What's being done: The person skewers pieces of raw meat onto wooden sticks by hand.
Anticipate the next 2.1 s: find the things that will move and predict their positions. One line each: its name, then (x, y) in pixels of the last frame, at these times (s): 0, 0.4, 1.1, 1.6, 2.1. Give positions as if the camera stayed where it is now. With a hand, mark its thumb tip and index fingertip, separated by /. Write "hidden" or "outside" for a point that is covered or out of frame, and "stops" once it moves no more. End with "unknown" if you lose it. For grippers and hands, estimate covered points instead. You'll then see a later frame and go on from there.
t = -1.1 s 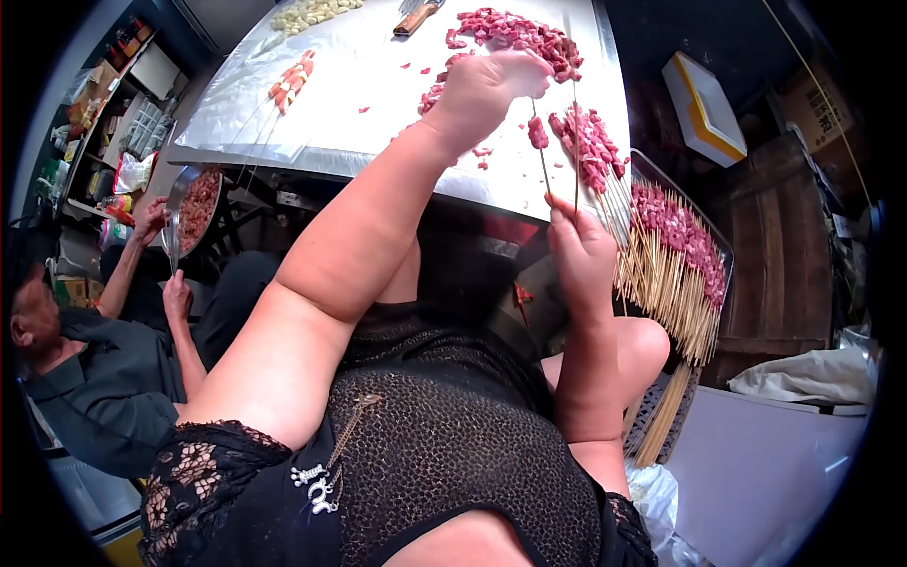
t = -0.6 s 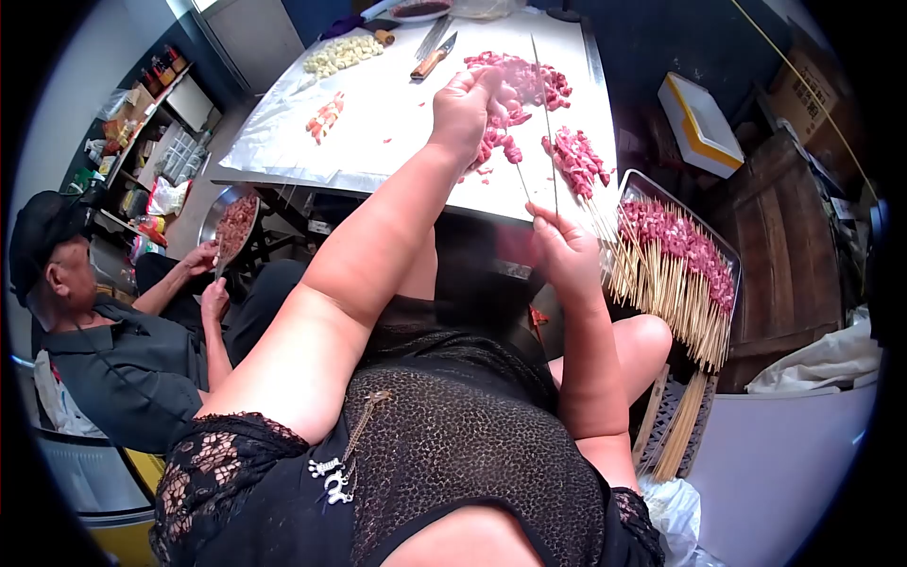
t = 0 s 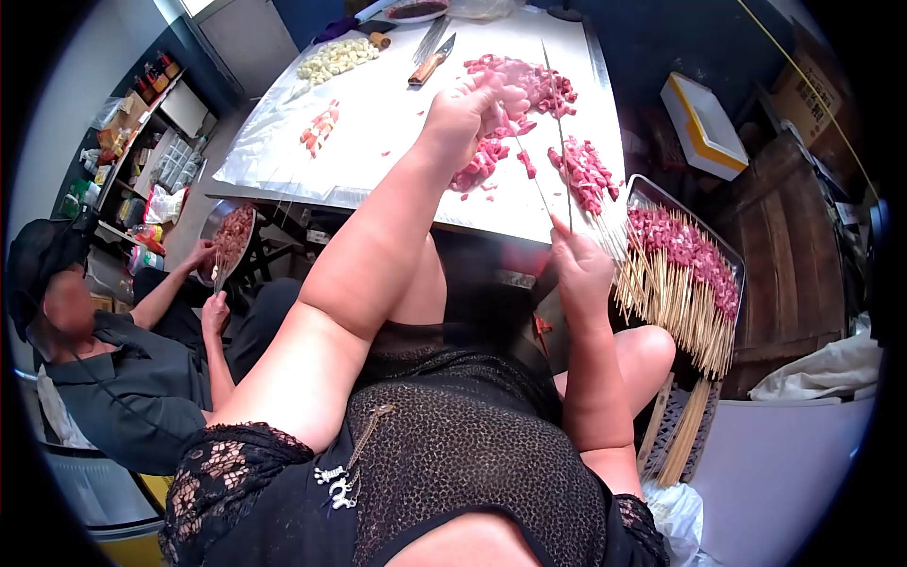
bare wooden skewer: (560, 135) (537, 150) (563, 140) (558, 142) (552, 132)
piece of raw meat: (509, 99) (494, 91) (506, 106) (506, 123) (513, 142)
left hand: (491, 76)/(508, 84) (483, 75)/(497, 77) (505, 90)/(514, 87) (491, 99)/(506, 100) (504, 111)/(521, 113)
right hand: (555, 237)/(555, 219) (556, 241)/(554, 224) (548, 241)/(545, 223) (556, 244)/(555, 225) (540, 224)/(536, 207)

